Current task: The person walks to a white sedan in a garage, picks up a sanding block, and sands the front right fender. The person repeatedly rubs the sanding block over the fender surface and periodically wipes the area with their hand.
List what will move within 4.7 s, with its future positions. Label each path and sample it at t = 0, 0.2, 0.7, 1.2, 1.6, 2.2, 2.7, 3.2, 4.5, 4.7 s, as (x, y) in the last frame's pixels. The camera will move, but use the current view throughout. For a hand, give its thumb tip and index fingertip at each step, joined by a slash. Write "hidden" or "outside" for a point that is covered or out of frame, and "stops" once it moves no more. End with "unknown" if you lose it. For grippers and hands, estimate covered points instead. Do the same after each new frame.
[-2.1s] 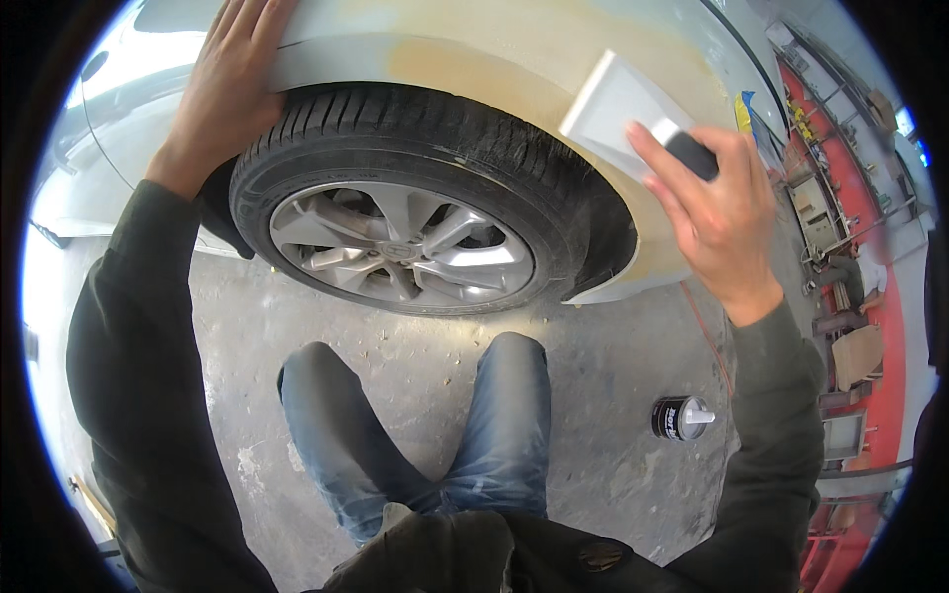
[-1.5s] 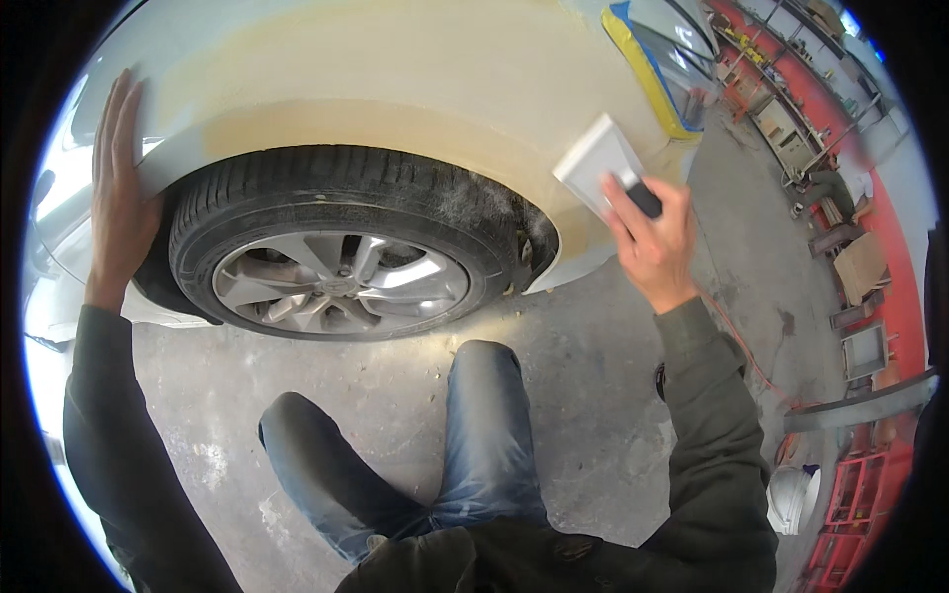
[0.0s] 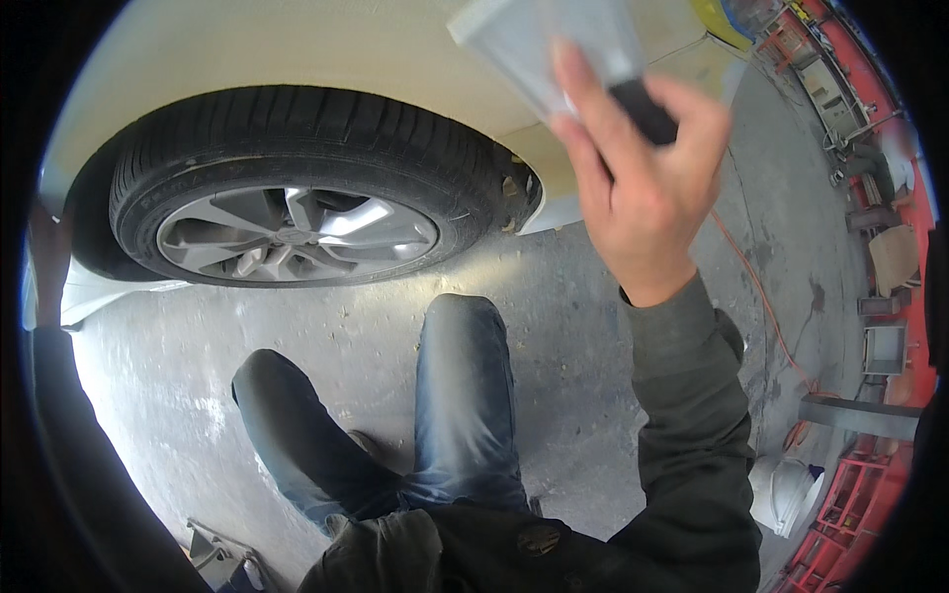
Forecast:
white sanding block with black handle: (581, 67) (597, 92) (562, 69) (622, 137) (606, 91) (429, 5) (636, 286) (614, 350) (457, 97) (389, 74)
right hand: (568, 123)/(558, 70) (562, 125)/(547, 67) (561, 135)/(532, 86) (599, 151)/(569, 116) (590, 129)/(546, 82) (473, 59)/(379, 7) (627, 299)/(652, 266) (642, 342)/(637, 315) (441, 60)/outside (405, 45)/outside

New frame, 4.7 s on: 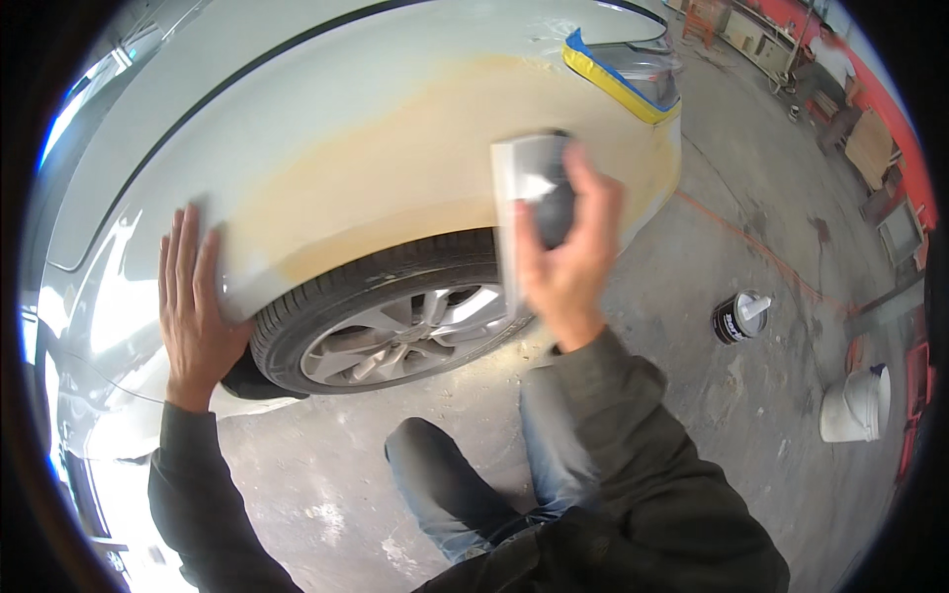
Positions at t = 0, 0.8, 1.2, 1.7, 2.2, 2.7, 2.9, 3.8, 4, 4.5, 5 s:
white sanding block with black handle: (531, 215) (501, 359) (520, 337) (571, 230) (541, 232) (420, 235) (325, 311) (493, 209) (585, 251) (571, 245) (603, 263)
left hand: (230, 298)/(210, 222) (335, 357)/(346, 316) (477, 447)/(484, 326) (221, 309)/(208, 236) (214, 303)/(205, 232) (238, 308)/(214, 232) (232, 305)/(210, 232) (215, 304)/(188, 231) (215, 303)/(188, 228) (200, 306)/(185, 232) (209, 308)/(186, 233)
right hand: (530, 198)/(583, 143) (520, 285)/(502, 259) (503, 397)/(536, 323) (561, 237)/(586, 195) (512, 260)/(528, 210) (406, 304)/(383, 256) (308, 345)/(277, 307) (466, 256)/(486, 199) (561, 259)/(590, 222) (548, 263)/(574, 226) (600, 271)/(623, 241)

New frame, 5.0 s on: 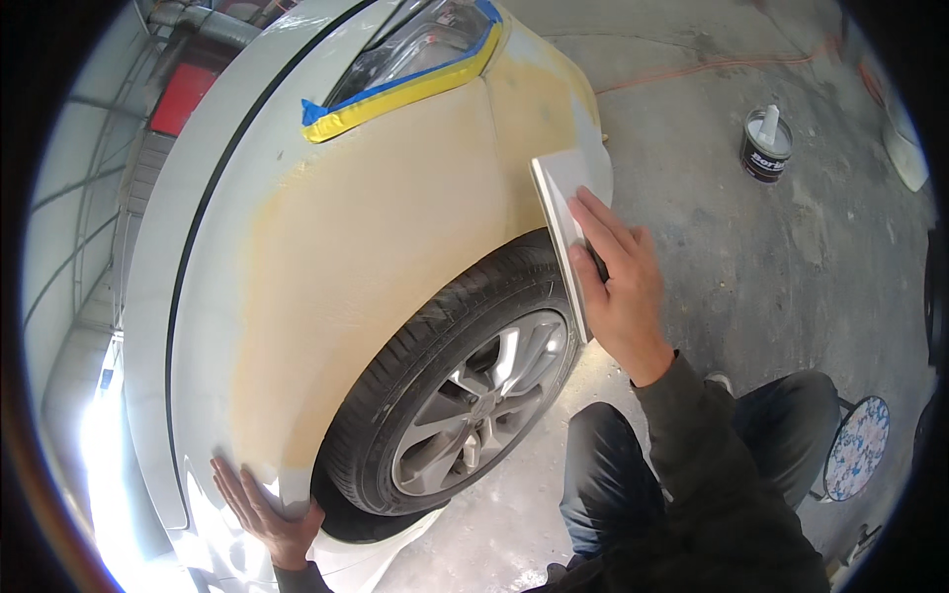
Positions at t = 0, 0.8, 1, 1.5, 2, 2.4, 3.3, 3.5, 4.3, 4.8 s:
white sanding block with black handle: (568, 242) (509, 189) (505, 211) (514, 194) (517, 186) (526, 158) (522, 158) (525, 144) (613, 194) (645, 186)
right hand: (573, 250)/(566, 204) (516, 219)/(503, 170) (516, 220)/(502, 174) (526, 207)/(508, 164) (529, 190)/(516, 147) (531, 159)/(520, 118) (537, 164)/(512, 126) (537, 163)/(513, 125) (624, 206)/(600, 163) (656, 191)/(625, 155)

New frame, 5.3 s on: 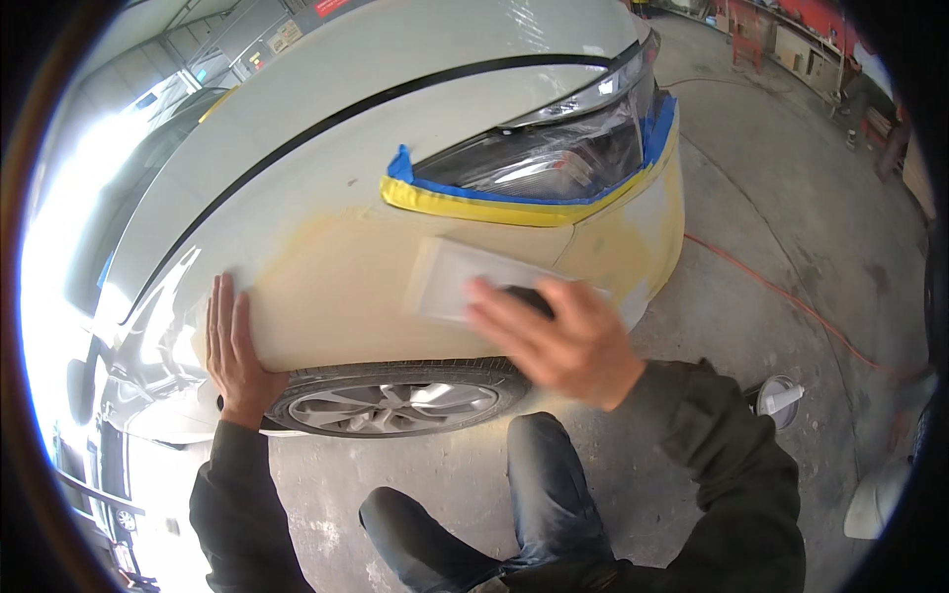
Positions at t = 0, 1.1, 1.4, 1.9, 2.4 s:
white sanding block with black handle: (497, 292) (552, 273) (528, 271) (566, 266) (516, 262)
right hand: (508, 330)/(472, 306) (587, 296)/(552, 287) (574, 293)/(538, 286) (585, 289)/(545, 276) (562, 288)/(516, 272)

